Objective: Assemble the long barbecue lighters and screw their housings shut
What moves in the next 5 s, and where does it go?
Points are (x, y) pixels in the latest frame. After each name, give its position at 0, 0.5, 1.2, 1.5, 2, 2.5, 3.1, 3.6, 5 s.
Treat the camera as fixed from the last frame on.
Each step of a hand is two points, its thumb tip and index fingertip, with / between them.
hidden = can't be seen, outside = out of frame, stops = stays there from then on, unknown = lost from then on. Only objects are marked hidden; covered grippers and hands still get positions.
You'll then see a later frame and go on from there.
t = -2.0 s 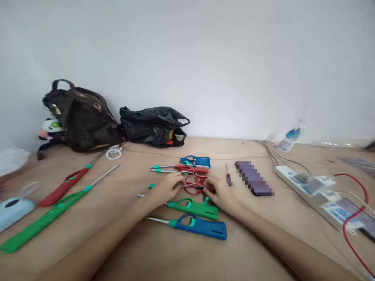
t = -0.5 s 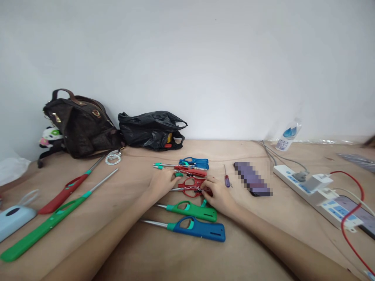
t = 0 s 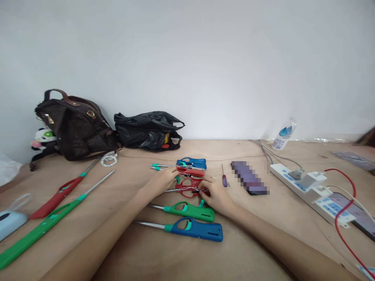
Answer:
small green lighter trigger: (176, 179) (180, 179) (184, 180) (191, 195) (188, 195) (190, 194) (193, 193) stops
left hand: (174, 178)/(180, 179) (176, 178)/(180, 179) (186, 181)/(183, 179) (190, 195)/(191, 197) (187, 192)/(190, 195) (193, 191)/(195, 193) (191, 190)/(194, 192) (192, 188)/(193, 189) (188, 187)/(192, 191)

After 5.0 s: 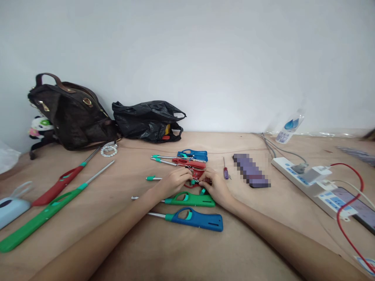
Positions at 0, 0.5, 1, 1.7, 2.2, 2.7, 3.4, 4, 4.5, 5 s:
red lighter housing half: (197, 174) (197, 174) (197, 174) (197, 174) (197, 174) (197, 174) (197, 172) (198, 165) (191, 178) (192, 181)
left hand: (188, 178)/(193, 183) (189, 178)/(190, 184) (190, 186)/(192, 187) (178, 177)/(184, 178) (178, 180)/(178, 184) (178, 182)/(178, 185) (177, 182)/(177, 185) (178, 182)/(178, 184) (176, 184)/(182, 177) (176, 183)/(180, 179)
right hand: (201, 183)/(201, 185) (201, 183)/(201, 185) (200, 184)/(198, 187) (202, 182)/(196, 183) (198, 185)/(193, 183) (199, 183)/(194, 182) (215, 169)/(208, 171) (212, 165)/(205, 161) (202, 177)/(196, 173) (202, 181)/(199, 177)

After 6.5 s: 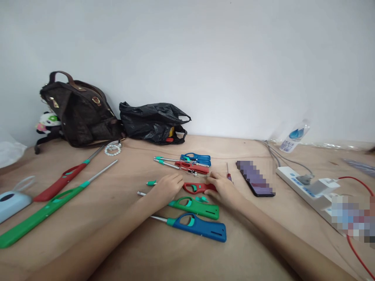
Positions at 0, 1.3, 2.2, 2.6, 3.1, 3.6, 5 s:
red long barbecue lighter: (197, 189) (209, 189) (209, 184) (207, 194) (204, 197) (194, 181) (203, 186)
green lighter nozzle collar: (151, 183) (160, 178) (180, 180) (193, 192) (191, 195) (177, 179) hidden
left hand: (180, 185)/(182, 187) (192, 190)/(198, 183) (183, 181)/(178, 184) (196, 192)/(189, 197) (193, 197)/(184, 203) (179, 180)/(180, 181) (202, 188)/(203, 190)
right hand: (205, 192)/(206, 188) (206, 186)/(205, 190) (210, 182)/(209, 186) (202, 191)/(203, 197) (199, 193)/(200, 200) (210, 183)/(211, 185) (237, 184)/(234, 185)

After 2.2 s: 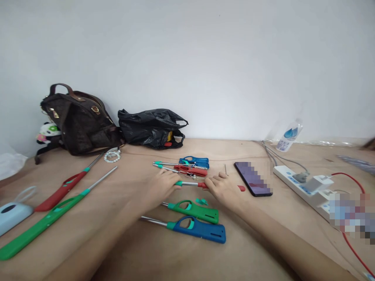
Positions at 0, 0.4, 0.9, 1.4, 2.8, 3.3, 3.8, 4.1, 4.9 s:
red long barbecue lighter: (208, 186) (206, 195) (203, 199) (193, 184) (202, 188) stops
green lighter nozzle collar: (179, 183) (192, 195) (190, 198) (176, 182) hidden hidden hidden hidden hidden
left hand: (182, 184)/(178, 187) (194, 194)/(189, 200) (192, 199)/(184, 206) (178, 184)/(179, 184) (201, 190)/(202, 192) stops
right hand: (208, 184)/(208, 188) (201, 193)/(202, 199) (198, 195)/(199, 202) (208, 185)/(210, 187) (235, 185)/(232, 186) (236, 185)/(233, 186) (238, 185)/(235, 186) (238, 186)/(236, 189) (221, 182)/(218, 183)

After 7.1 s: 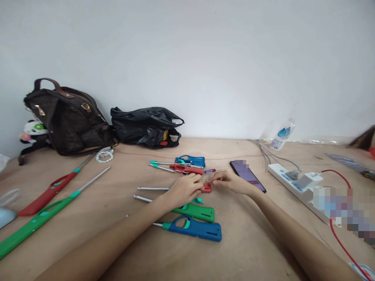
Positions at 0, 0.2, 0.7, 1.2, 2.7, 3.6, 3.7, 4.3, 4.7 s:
right hand: (212, 182)/(211, 187) (218, 179)/(214, 181) (215, 182)/(213, 185) (211, 184)/(211, 186) (223, 163)/(221, 161) (222, 164)/(218, 163) (222, 164)/(218, 163) (213, 168)/(214, 163) (207, 166)/(214, 168)

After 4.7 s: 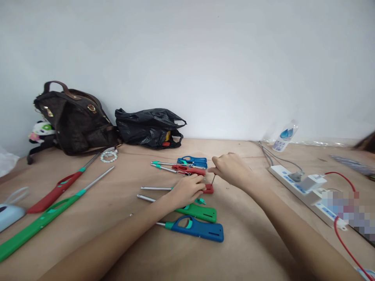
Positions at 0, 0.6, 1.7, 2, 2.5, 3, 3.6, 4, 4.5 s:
right hand: (209, 166)/(216, 168) (216, 172)/(212, 170) (215, 173)/(209, 169) (215, 169)/(212, 165) stops

